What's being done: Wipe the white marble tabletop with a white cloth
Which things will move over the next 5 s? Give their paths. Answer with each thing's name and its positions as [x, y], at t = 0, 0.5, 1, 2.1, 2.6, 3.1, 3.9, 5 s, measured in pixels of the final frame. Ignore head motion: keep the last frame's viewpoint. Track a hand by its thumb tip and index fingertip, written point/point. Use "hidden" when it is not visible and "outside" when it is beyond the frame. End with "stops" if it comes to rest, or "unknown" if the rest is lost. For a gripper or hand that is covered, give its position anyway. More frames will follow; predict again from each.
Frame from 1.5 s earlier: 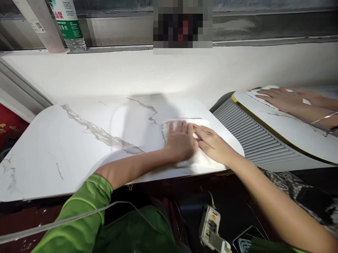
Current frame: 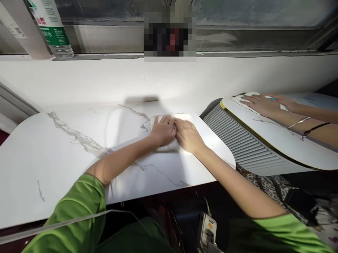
white cloth: [171, 133] [165, 158] [148, 115] [131, 159] [120, 118] [115, 158] [102, 122] [44, 162]
left hand: [174, 127]/[173, 119] [168, 153]/[167, 138] [149, 107]/[149, 103] [130, 152]/[132, 139] [117, 113]/[120, 107] [112, 153]/[117, 139] [98, 115]/[103, 109] [37, 156]/[46, 142]
right hand: [176, 131]/[170, 121] [173, 155]/[164, 140] [151, 109]/[146, 107] [133, 155]/[128, 143] [122, 114]/[118, 110] [115, 155]/[115, 143] [101, 117]/[97, 111] [40, 159]/[39, 150]

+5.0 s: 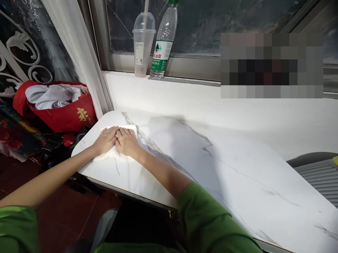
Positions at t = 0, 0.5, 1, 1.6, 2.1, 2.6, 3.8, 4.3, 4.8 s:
white cloth: [116, 142] [119, 124] [100, 151] [125, 126] [134, 134] [140, 173] [166, 167] [172, 148] [176, 134]
left hand: [115, 136]/[120, 128] [120, 118]/[124, 114] [99, 143]/[106, 134] [124, 121]/[128, 117] [133, 129]/[136, 122] [138, 164]/[143, 150] [168, 160]/[171, 148] [174, 140]/[177, 133] [176, 128]/[179, 123]
right hand: [117, 139]/[116, 132] [119, 120]/[120, 116] [98, 148]/[103, 135] [125, 124]/[125, 119] [135, 131]/[134, 124] [139, 170]/[138, 153] [170, 165]/[164, 151] [176, 143]/[170, 134] [178, 131]/[173, 125]

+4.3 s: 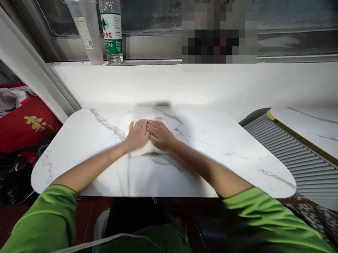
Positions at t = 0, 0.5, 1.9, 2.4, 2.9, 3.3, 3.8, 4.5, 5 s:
white cloth: [147, 138] [149, 123] [161, 119] [176, 153] [179, 134] [173, 122] [200, 166] [184, 118] [203, 139]
left hand: [146, 130]/[149, 122] [147, 117]/[150, 111] [160, 112]/[162, 107] [176, 145]/[174, 133] [179, 126]/[179, 118] [174, 115]/[175, 110] [204, 162]/[200, 145] [186, 112]/[186, 106] [208, 134]/[203, 124]
right hand: [149, 132]/[142, 125] [150, 119]/[144, 114] [162, 114]/[156, 110] [178, 149]/[169, 138] [181, 128]/[172, 120] [177, 118]/[170, 112] [206, 165]/[194, 147] [188, 114]/[180, 109] [209, 137]/[198, 127]

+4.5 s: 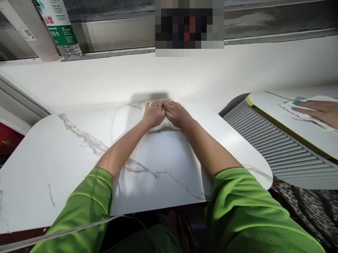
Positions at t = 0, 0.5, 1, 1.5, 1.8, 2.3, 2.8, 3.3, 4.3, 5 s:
white cloth: [161, 116] [180, 137] [226, 163] [191, 117] [186, 112] [184, 139] [174, 157] [157, 115] [144, 165] [136, 118]
left hand: [161, 109]/[162, 103] [183, 132]/[179, 121] [231, 156]/[222, 138] [192, 112]/[189, 103] [187, 105]/[185, 98] [187, 134]/[185, 122] [176, 151]/[174, 135] [156, 108]/[157, 101] [144, 159]/[147, 142] [134, 113]/[137, 106]
right hand: [164, 111]/[157, 106] [184, 135]/[174, 125] [233, 156]/[215, 142] [195, 113]/[185, 106] [190, 106]/[181, 100] [190, 137]/[181, 125] [179, 153]/[168, 139] [160, 108]/[154, 105] [147, 160]/[140, 147] [137, 114]/[132, 108]

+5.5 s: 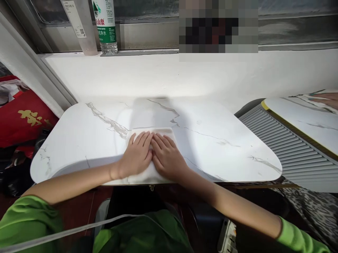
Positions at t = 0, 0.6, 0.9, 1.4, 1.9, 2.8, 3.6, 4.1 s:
white cloth: [150, 155] [137, 118] [136, 111] [131, 148] [119, 131] [109, 137] [98, 120] [89, 113]
left hand: [150, 148]/[153, 136] [136, 112]/[139, 107] [135, 104]/[138, 100] [128, 143]/[132, 131] [116, 125]/[121, 116] [107, 132]/[113, 123] [96, 113]/[101, 108] [89, 108]/[94, 103]
right hand: [152, 152]/[148, 139] [138, 115]/[134, 109] [137, 107]/[133, 103] [131, 147]/[127, 135] [119, 128]/[117, 120] [107, 137]/[110, 126] [96, 116]/[97, 112] [88, 111]/[91, 107]

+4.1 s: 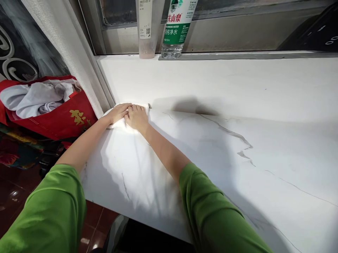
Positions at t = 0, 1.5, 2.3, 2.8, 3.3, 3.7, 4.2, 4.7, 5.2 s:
white cloth: [126, 117] [133, 124] [156, 167] [167, 122] [207, 193] [221, 189] [208, 128] [250, 179] [292, 210]
left hand: [128, 111]/[133, 106] [134, 115]/[139, 112] [155, 159]/[157, 145] [168, 116]/[173, 112] [212, 182]/[207, 160] [224, 179]/[221, 159] [211, 119]/[210, 112] [261, 171]/[247, 148] [312, 206]/[296, 175]
right hand: [127, 114]/[129, 109] [135, 120]/[134, 114] [156, 166]/[151, 151] [170, 119]/[165, 114] [214, 193]/[201, 167] [228, 187]/[211, 163] [213, 123]/[201, 116] [259, 175]/[237, 153] [314, 204]/[279, 172]

